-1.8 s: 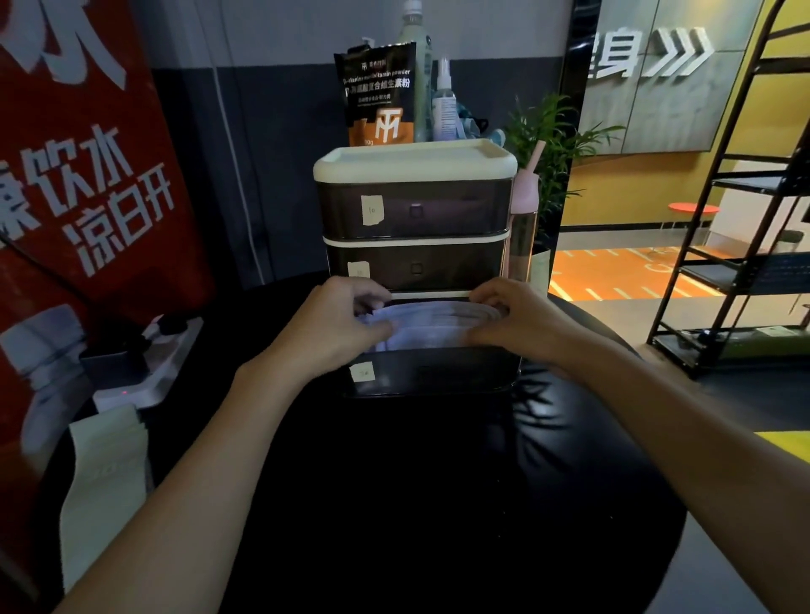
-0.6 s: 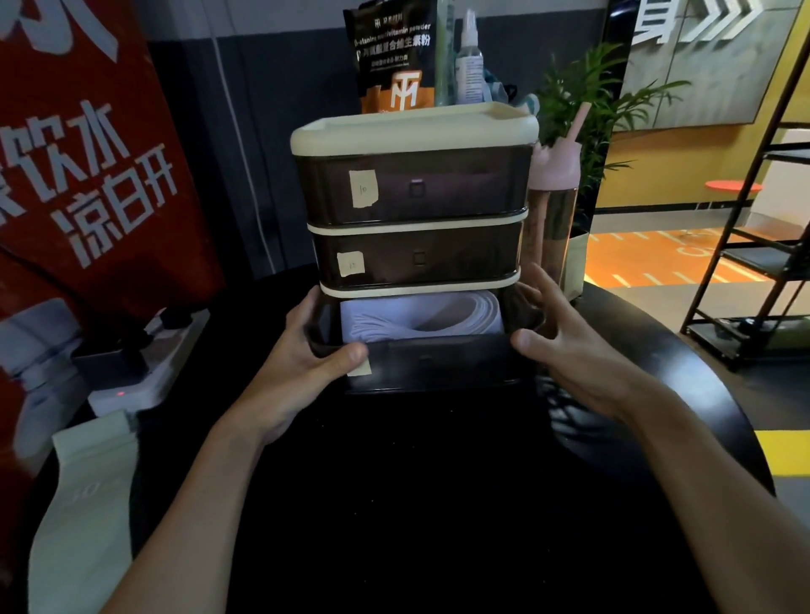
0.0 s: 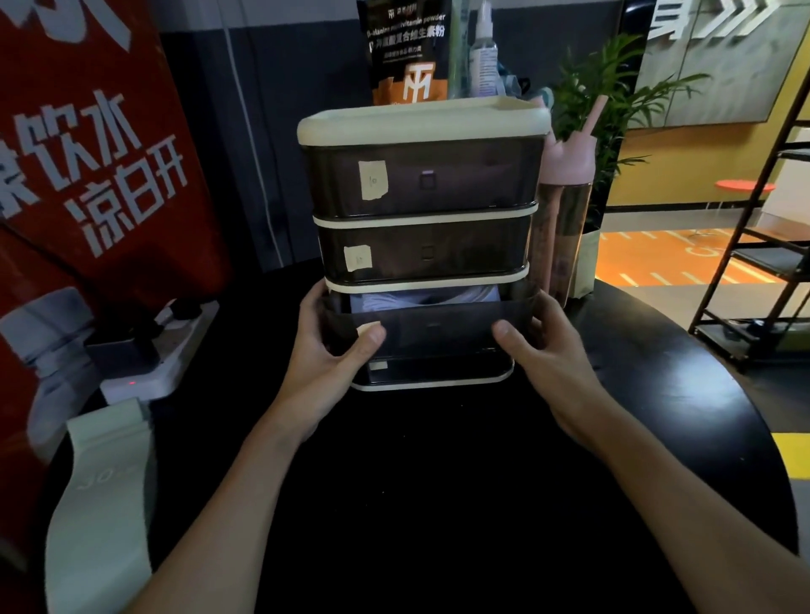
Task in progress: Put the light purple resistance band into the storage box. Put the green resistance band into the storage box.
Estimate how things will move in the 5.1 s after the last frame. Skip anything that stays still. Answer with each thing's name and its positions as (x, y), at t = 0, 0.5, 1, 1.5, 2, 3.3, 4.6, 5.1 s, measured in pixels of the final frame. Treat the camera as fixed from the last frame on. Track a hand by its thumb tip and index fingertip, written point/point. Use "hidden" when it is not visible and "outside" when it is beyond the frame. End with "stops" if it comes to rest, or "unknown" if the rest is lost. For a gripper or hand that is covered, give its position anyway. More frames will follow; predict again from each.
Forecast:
green resistance band: (104, 504) (104, 504) (104, 504) (104, 504) (102, 517) (99, 498) (442, 493) (471, 501)
dark translucent drawer: (430, 329) (430, 310) stops
left hand: (387, 328)/(336, 275) (371, 323)/(336, 280) (370, 339)/(337, 295) (97, 422)/(99, 410) (100, 470)/(114, 414) (95, 447)/(79, 388) (444, 558)/(426, 407) (445, 556)/(441, 458)
right hand: (496, 328)/(512, 284) (492, 319)/(512, 284) (492, 331)/(523, 299) (180, 538)/(189, 492) (74, 596)/(81, 509) (69, 585)/(116, 474) (458, 537)/(439, 461) (522, 552)/(500, 429)

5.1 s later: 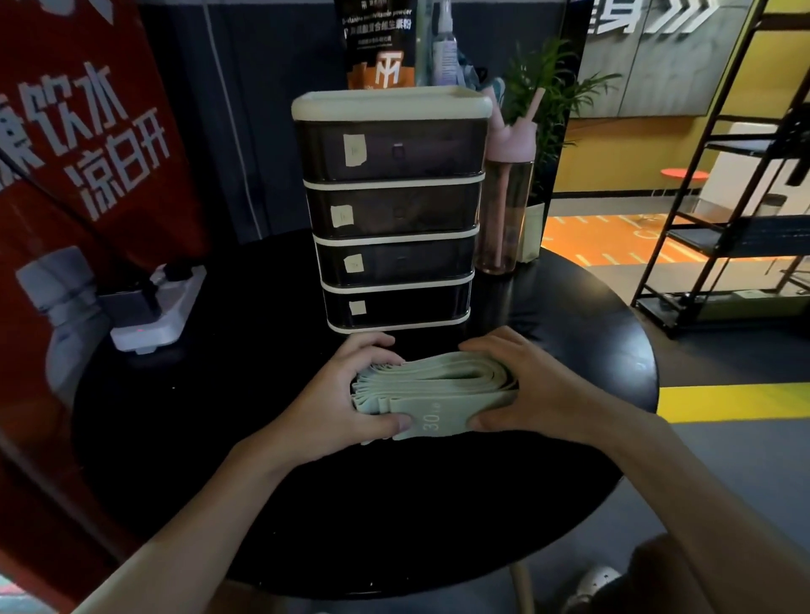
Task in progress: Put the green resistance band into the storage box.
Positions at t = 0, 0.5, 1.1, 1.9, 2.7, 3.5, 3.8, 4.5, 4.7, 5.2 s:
green resistance band: (433, 395) (431, 391) (425, 394) (426, 392) (425, 388) (432, 416) (437, 414) stops
left hand: (414, 423)/(410, 366) (409, 418)/(407, 356) (406, 428)/(400, 354) (399, 433)/(402, 360) (401, 397)/(381, 338) (408, 408)/(405, 392) (412, 404)/(414, 382) (354, 312)/(356, 306) (359, 309)/(326, 280) (353, 314)/(335, 288)
right hand: (469, 426)/(455, 347) (470, 424)/(468, 330) (456, 425)/(461, 339) (455, 411)/(458, 347) (463, 390)/(475, 335) (457, 433)/(446, 389) (461, 420)/(451, 374) (460, 317)/(467, 295) (444, 304)/(462, 276) (447, 310)/(471, 271)

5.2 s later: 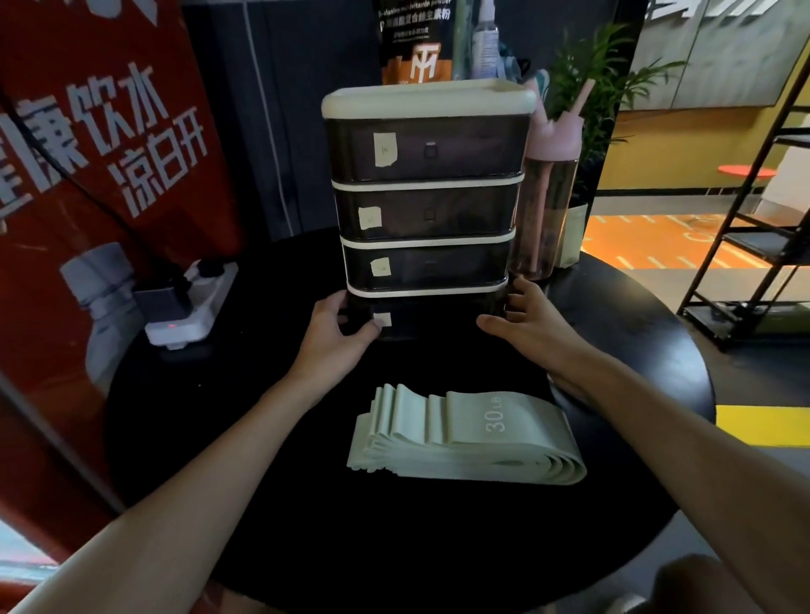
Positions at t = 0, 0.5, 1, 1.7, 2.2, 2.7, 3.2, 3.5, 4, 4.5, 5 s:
green resistance band: (468, 437) (468, 437) (463, 434) (460, 447) (441, 438) (442, 435) (447, 435) (447, 435) (445, 433) (442, 299) (437, 307)
dark translucent drawer: (429, 317) (436, 351) stops
left hand: (378, 319)/(361, 291) (358, 359)/(355, 331) (399, 373)/(414, 381) (442, 452)/(430, 393) (432, 471)/(420, 377) (442, 463)/(416, 371) (421, 470)/(409, 384) (417, 469)/(406, 398) (409, 466)/(403, 398) (412, 322)/(386, 255) (418, 328)/(391, 275)
right hand: (477, 319)/(504, 277) (513, 349)/(531, 314) (489, 410)/(484, 412) (461, 462)/(478, 428) (444, 468)/(441, 386) (447, 466)/(437, 395) (474, 471)/(475, 364) (482, 472)/(486, 402) (475, 469)/(486, 404) (466, 322)/(500, 264) (457, 321)/(480, 278)

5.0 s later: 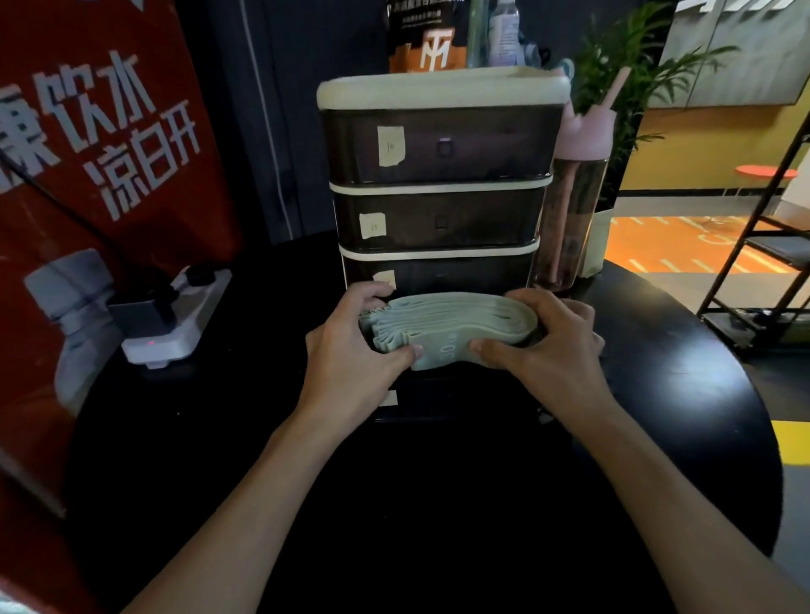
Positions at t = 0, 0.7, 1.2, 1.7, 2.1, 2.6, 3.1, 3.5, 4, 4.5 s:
green resistance band: (449, 329) (451, 345) (447, 349) (442, 340) (442, 340) (442, 340) (442, 340) (442, 340) (442, 340) hidden
dark translucent drawer: (449, 390) (449, 390) (449, 390) (445, 394) (447, 392) (446, 379) (445, 369) (443, 368) (440, 360) (439, 358)
left hand: (427, 353)/(397, 291) (424, 351)/(408, 312) (412, 351)/(419, 338) (405, 375)/(364, 283) (396, 416)/(360, 294) (389, 393)/(345, 293) (394, 377)/(361, 286) (397, 375)/(365, 299) (398, 360)/(356, 296) (390, 355)/(344, 310)
right hand: (473, 345)/(499, 295) (469, 356)/(491, 320) (506, 327)/(490, 330) (504, 369)/(526, 276) (523, 407)/(525, 278) (512, 386)/(528, 281) (507, 371)/(508, 290) (501, 371)/(508, 295) (495, 357)/(515, 286) (491, 353)/(518, 297)

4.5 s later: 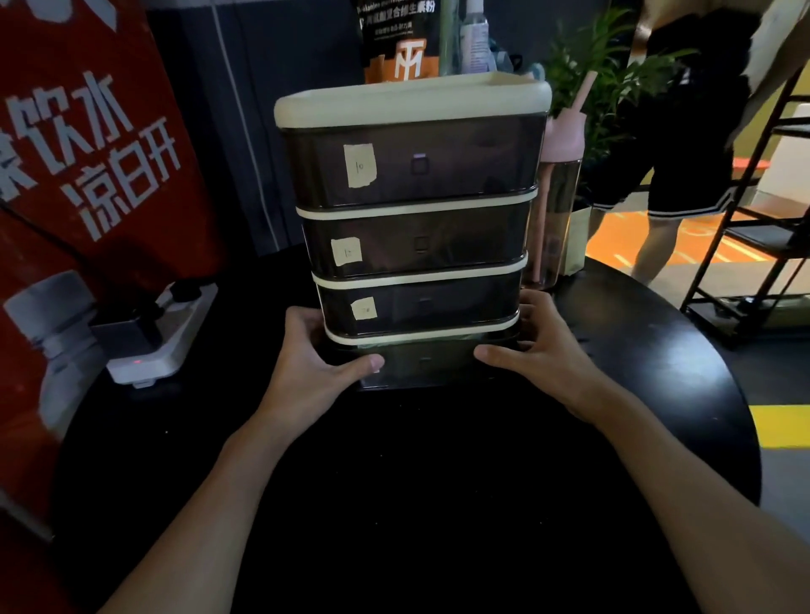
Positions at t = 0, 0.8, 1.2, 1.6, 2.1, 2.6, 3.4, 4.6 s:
four-drawer storage box: (418, 239) (420, 243) (420, 242) (418, 242) (420, 244) (417, 242) (307, 248) (300, 198)
left hand: (378, 361)/(330, 319) (374, 313)/(326, 262) (361, 308)/(329, 270) (344, 231)/(315, 207) (345, 195)/(310, 173) (335, 166)/(306, 144) (229, 200)/(198, 176) (251, 161)/(220, 150)
right hand: (477, 354)/(501, 298) (494, 296)/(503, 258) (490, 295)/(501, 262) (501, 224)/(501, 205) (502, 186)/(503, 172) (504, 166)/(503, 152) (370, 189)/(394, 129) (333, 161)/(364, 137)

